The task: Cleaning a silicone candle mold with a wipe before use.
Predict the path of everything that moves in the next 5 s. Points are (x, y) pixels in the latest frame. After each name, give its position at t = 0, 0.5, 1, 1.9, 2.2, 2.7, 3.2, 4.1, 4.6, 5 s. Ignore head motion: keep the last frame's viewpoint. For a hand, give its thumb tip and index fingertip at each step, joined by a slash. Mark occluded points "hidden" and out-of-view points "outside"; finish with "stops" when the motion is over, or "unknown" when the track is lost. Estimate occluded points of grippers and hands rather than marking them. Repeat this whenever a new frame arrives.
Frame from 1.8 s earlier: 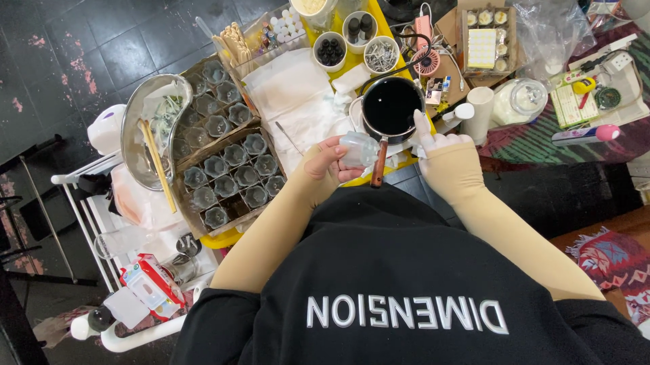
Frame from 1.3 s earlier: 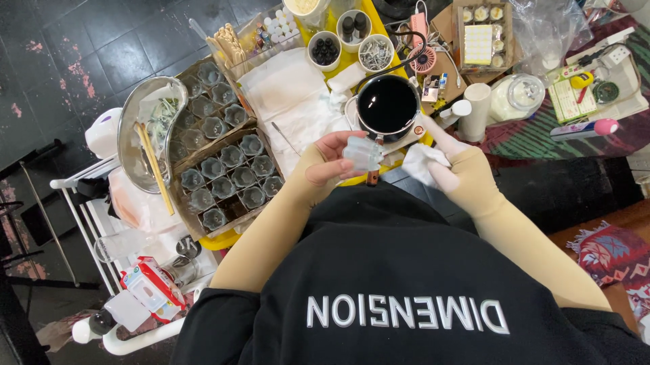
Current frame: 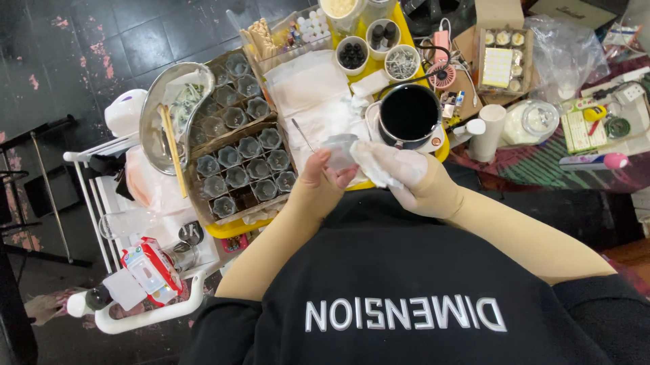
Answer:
translucent faceted candle mold: (341, 151) (334, 160) (341, 166) (346, 152) (352, 153) (359, 165) (366, 159) (383, 174) (391, 191) (362, 194)
crumpled white wipe: (376, 165) (373, 138) (368, 153) (371, 151) (389, 153) (381, 155) (389, 170) (407, 139) (386, 166) (416, 142)
left hand: (324, 150)/(345, 141) (315, 164)/(337, 143) (334, 173)/(341, 149) (341, 164)/(342, 132) (355, 174)/(346, 138) (379, 179)/(370, 140) (372, 181)/(372, 146) (385, 203)/(381, 154) (385, 210)/(353, 122) (361, 217)/(343, 144)
right hand: (387, 173)/(365, 148) (384, 129)/(350, 104) (371, 156)/(347, 134) (371, 156)/(352, 150) (385, 157)/(373, 150) (386, 158)/(373, 135) (403, 173)/(393, 165) (413, 140)/(404, 139) (392, 162)/(382, 173) (419, 133)/(406, 145)

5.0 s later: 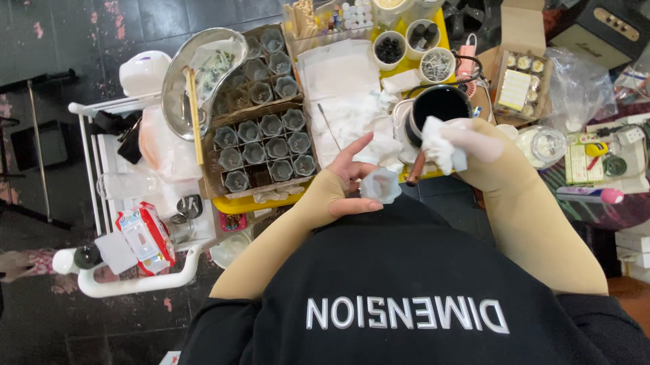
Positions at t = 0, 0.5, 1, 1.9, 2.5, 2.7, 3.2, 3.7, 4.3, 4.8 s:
translucent faceted candle mold: (381, 187) (358, 179) (362, 172) (361, 159) (358, 163) (354, 164) (270, 171) (246, 173) stops
translucent faceted candle mold: (237, 180) (237, 180) (237, 180) (237, 180) (237, 180) (237, 180) (237, 180) (237, 180) (229, 180) (222, 175)
crumpled white wipe: (440, 145) (391, 195) (391, 201) (429, 181) (430, 185) (434, 188) (456, 175) (415, 169) (420, 170) (427, 164)
left hand: (377, 208)/(369, 135) (352, 194)/(351, 165) (365, 196)/(363, 156) (358, 180)/(354, 148) (355, 184)/(352, 152) (351, 183)/(349, 153) (282, 183)/(265, 162) (258, 186)/(229, 176) (241, 188)/(215, 181) (232, 182)/(208, 174)
right hand: (445, 136)/(429, 147) (396, 189)/(352, 160) (395, 197)/(362, 169) (441, 176)/(452, 133) (441, 178)/(441, 141) (442, 185)/(439, 148) (462, 161)/(448, 136) (415, 165)/(395, 140) (422, 158)/(396, 140) (431, 152)/(406, 135)

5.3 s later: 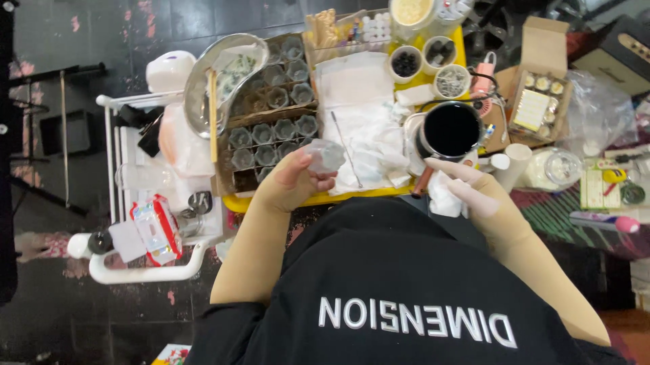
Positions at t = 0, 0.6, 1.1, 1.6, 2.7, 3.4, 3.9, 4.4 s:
translucent faceted candle mold: (324, 156) (422, 144) (434, 144) (427, 142) (418, 140) (418, 148) (432, 147) (439, 151)
crumpled white wipe: (445, 196) (440, 180) (461, 176) (474, 175) (452, 202) (466, 192) (443, 207) (492, 195)
left hand: (306, 156)/(329, 148) (410, 134)/(415, 140) (424, 135)/(428, 144) (415, 131)/(421, 139) (409, 135)/(409, 136) (404, 137)/(418, 142) (421, 159)/(426, 134) (427, 167)/(429, 137)
right hand: (449, 185)/(426, 166) (431, 181)/(450, 136) (441, 171)/(464, 130) (503, 146)/(463, 136) (438, 196)/(463, 158) (471, 185)/(491, 143) (446, 194)/(453, 146) (476, 187)/(476, 149)

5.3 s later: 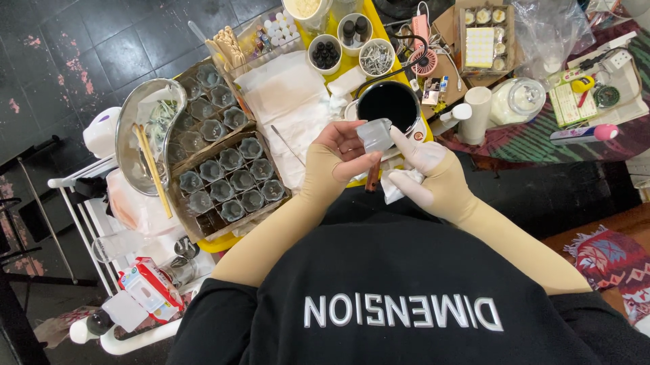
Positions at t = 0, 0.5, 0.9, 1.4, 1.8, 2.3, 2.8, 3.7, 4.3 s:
translucent faceted candle mold: (376, 135) (370, 136) (363, 132) (370, 138) (371, 138) (375, 144) (369, 139) (374, 153) (379, 160)
crumpled white wipe: (397, 185) (453, 173) (407, 169) (409, 181) (386, 181) (420, 189) (397, 197) (400, 192) (419, 188)
left hand: (374, 156)/(362, 126) (356, 141)/(363, 129) (351, 138)/(359, 124) (371, 158)/(354, 134) (374, 155)/(357, 134) (375, 165)/(363, 131) (374, 164)/(346, 118) (379, 176)/(356, 110) (380, 183)/(360, 109)
right hand: (393, 177)/(392, 132) (470, 140)/(427, 128) (402, 160)/(415, 118) (407, 173)/(414, 121) (391, 172)/(381, 128) (422, 174)/(389, 141) (396, 185)/(398, 120) (404, 178)/(386, 135) (422, 174)/(395, 153)

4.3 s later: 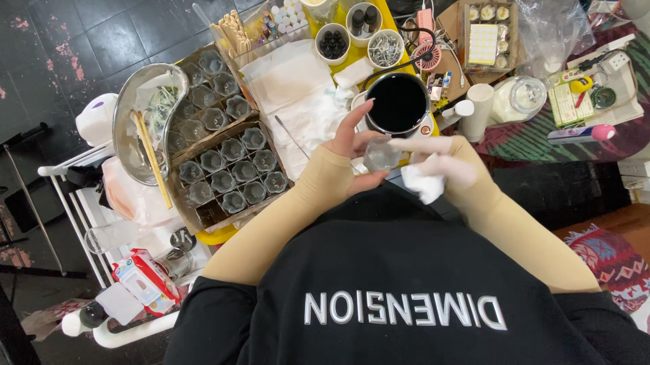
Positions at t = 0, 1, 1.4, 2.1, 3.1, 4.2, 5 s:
translucent faceted candle mold: (382, 154) (350, 160) (352, 159) (357, 158) (372, 135) (372, 149) (360, 143)
crumpled white wipe: (421, 182) (413, 156) (418, 159) (427, 180) (394, 190) (389, 187) (413, 146)
left hand: (383, 178)/(364, 102) (355, 177)/(317, 113) (357, 176)/(320, 112) (369, 190)/(360, 123) (376, 155)/(364, 120) (369, 171)/(373, 136) (367, 159)/(352, 127)
right hand: (424, 168)/(397, 148) (421, 150)/(418, 110) (422, 158)/(418, 121) (432, 165)/(415, 145) (397, 178)/(386, 130) (394, 178)/(378, 145) (419, 144)/(412, 105)

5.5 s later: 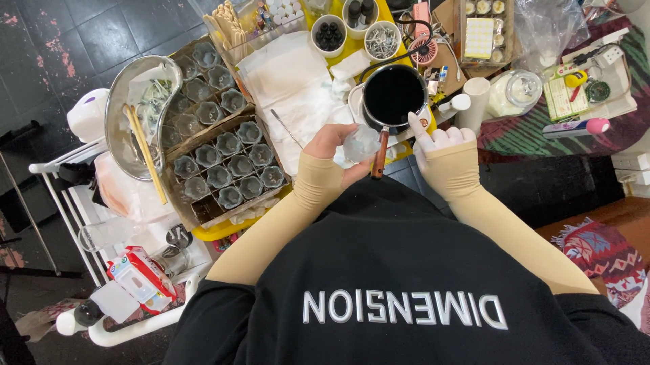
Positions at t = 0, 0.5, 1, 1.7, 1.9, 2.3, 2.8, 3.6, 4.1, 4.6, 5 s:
translucent faceted candle mold: (361, 144) (363, 146) (367, 157) (359, 152) (358, 153) (359, 155) (358, 156) (352, 154) (352, 159) (351, 161) (352, 167)
crumpled white wipe: (417, 150) (423, 155) (413, 144) (397, 183) (396, 181) (387, 180) (387, 180) (410, 163) (422, 154) (413, 148) (427, 147)
left hand: (369, 161)/(352, 129) (370, 163)/(354, 131) (374, 179)/(359, 141) (361, 173)/(353, 134) (363, 176)/(355, 136) (362, 175)/(356, 137) (370, 177)/(363, 135) (358, 171)/(349, 133) (358, 177)/(350, 140) (356, 182)/(349, 143) (341, 184)/(351, 133)
right hand: (420, 144)/(411, 115) (433, 148)/(426, 114) (423, 134)/(419, 104) (395, 171)/(369, 138) (395, 168)/(371, 141) (394, 173)/(369, 136) (396, 174)/(370, 148) (419, 142)/(411, 103) (428, 149)/(418, 113) (419, 144)/(411, 108) (437, 140)/(424, 113)

